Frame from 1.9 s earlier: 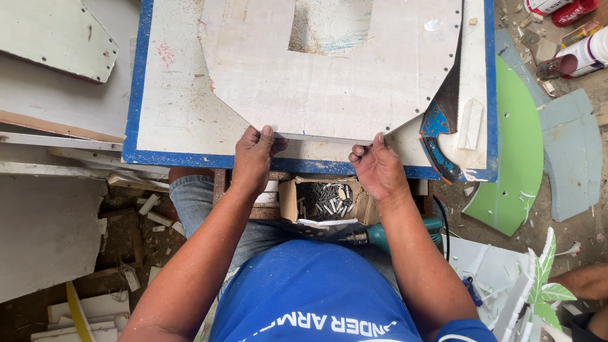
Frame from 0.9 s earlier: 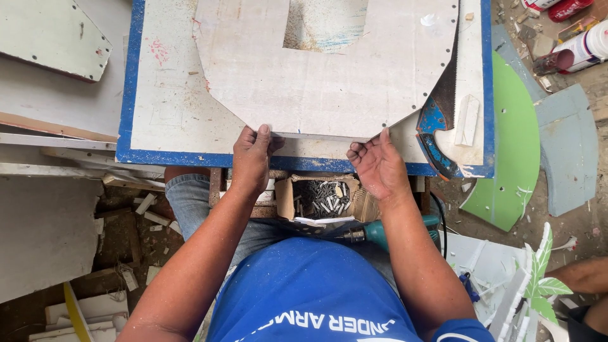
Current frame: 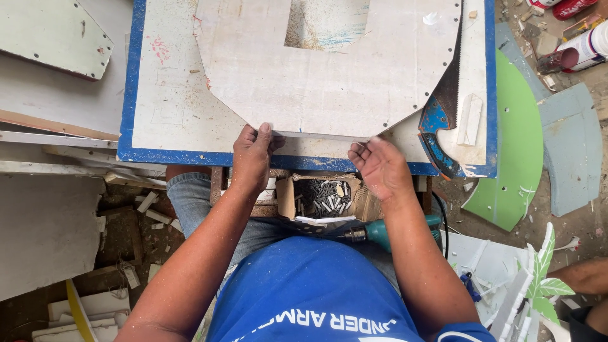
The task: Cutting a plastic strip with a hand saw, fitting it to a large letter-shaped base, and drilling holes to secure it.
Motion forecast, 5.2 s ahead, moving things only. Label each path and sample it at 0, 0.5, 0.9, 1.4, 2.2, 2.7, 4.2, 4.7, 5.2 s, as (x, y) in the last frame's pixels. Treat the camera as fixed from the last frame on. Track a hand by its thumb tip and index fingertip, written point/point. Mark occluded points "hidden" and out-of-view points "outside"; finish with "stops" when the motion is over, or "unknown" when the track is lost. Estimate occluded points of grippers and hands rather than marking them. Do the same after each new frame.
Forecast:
large white letter-shaped board: (327, 65) (327, 66) (321, 65) (317, 64) (316, 72) (318, 72) (307, 78) stops
left hand: (266, 126)/(271, 126) (268, 124)/(261, 124) (257, 118)/(252, 121) (256, 121)/(248, 123) (256, 123)/(252, 127) (256, 126)/(226, 122) (338, 146)/(351, 115) stops
right hand: (372, 137)/(369, 138) (370, 132)/(376, 136) (356, 132)/(365, 133) (350, 135)/(360, 137) (348, 138)/(355, 147) (349, 138)/(354, 148) (347, 145)/(346, 126) (329, 189)/(325, 191) (417, 232)/(397, 206)

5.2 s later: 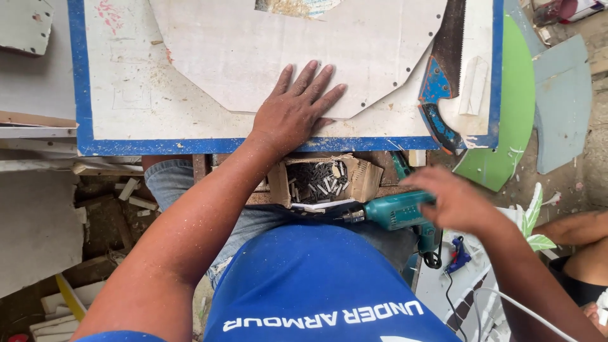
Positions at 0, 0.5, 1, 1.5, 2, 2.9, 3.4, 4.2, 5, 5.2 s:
teal electric drill: (401, 211) (403, 216) (458, 205) (407, 75) (397, 73) (389, 74) (398, 74) (386, 71) (391, 74) (387, 78)
left hand: (330, 120)/(344, 85) (331, 120)/(341, 84) (334, 122)/(334, 76) (334, 120)/(334, 75) (334, 120)/(333, 76) (337, 118)/(330, 72) (336, 119)/(330, 72) (336, 122)/(324, 68) stops
right hand: (419, 211)/(397, 184) (409, 247)/(415, 220) (511, 256)/(489, 212) (457, 137)/(471, 67) (460, 132)/(477, 57) (454, 118)/(453, 36) (456, 115)/(466, 37) (433, 109)/(415, 34) (432, 113)/(414, 46) (431, 122)/(411, 47)

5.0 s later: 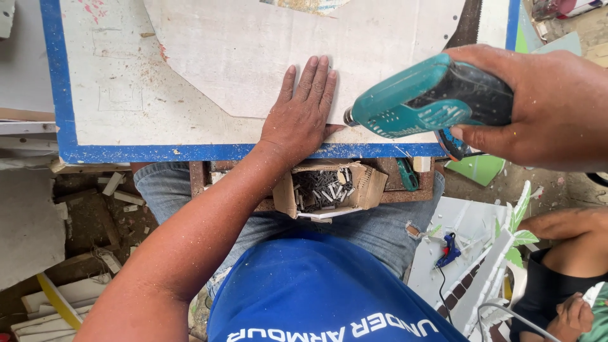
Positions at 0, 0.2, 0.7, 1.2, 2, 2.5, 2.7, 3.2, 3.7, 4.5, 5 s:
teal electric drill: (429, 99) (424, 103) (417, 103) (422, 117) (459, 1) (458, 28) stops
right hand: (457, 132)/(441, 56) (455, 141)/(438, 57) (451, 142)/(429, 60) (450, 156)/(430, 57) (470, 14)/(442, 21) (438, 88)/(436, 85) (346, 189)/(341, 180) (338, 188)/(329, 189) (333, 193)/(326, 194) (349, 117)/(346, 109) (347, 119)/(352, 119)

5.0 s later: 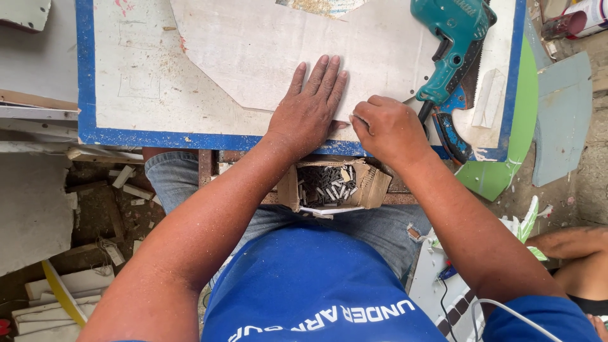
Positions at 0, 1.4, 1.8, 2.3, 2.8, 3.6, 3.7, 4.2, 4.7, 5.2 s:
green and black screwdriver: hidden (406, 172) (438, 210) (522, 128) (443, 98) (439, 88) (441, 83) (417, 97) (427, 84) (411, 90)
left hand: (344, 125)/(345, 72) (346, 126)/(355, 78) (341, 128)/(347, 111) (340, 138)/(354, 111) (341, 139)/(356, 110) (339, 139)/(354, 112) (340, 139)/(355, 112) (339, 141)/(353, 112) stops
right hand: (353, 118)/(358, 119) (403, 189)/(417, 171) (443, 228)/(446, 207) (566, 137)/(561, 111) (449, 105)/(474, 74) (448, 93)/(466, 60) (452, 86)/(467, 51) (434, 100)/(419, 80) (403, 81)/(439, 26) (397, 86)/(438, 65)

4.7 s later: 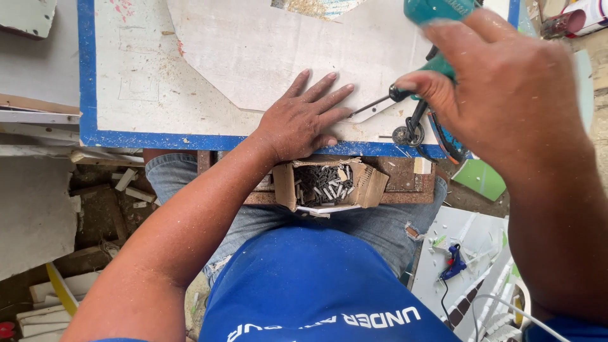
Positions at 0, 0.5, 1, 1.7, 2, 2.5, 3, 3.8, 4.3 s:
green and black screwdriver: (416, 82) (401, 88) (395, 91) (383, 86) (396, 81) (401, 79) (400, 71) (398, 83) (404, 94)
right hand: (392, 79)/(426, 25) (387, 84)/(426, 63) (383, 88)/(428, 64) (400, 95)/(378, 68) (383, 92)/(391, 39) (394, 101)/(393, 37) (402, 88)/(393, 23) (377, 108)/(426, 68) (383, 106)/(445, 85)

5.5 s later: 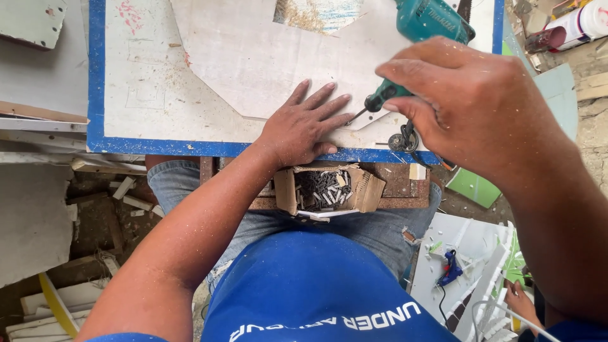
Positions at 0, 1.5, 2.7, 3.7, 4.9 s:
green and black screwdriver: (387, 93) (390, 101) (396, 105) (401, 99) (399, 105)
right hand: (390, 100)/(385, 69) (409, 114)/(390, 77) (404, 116)/(399, 85) (405, 112)/(402, 71) (420, 112)/(403, 91)

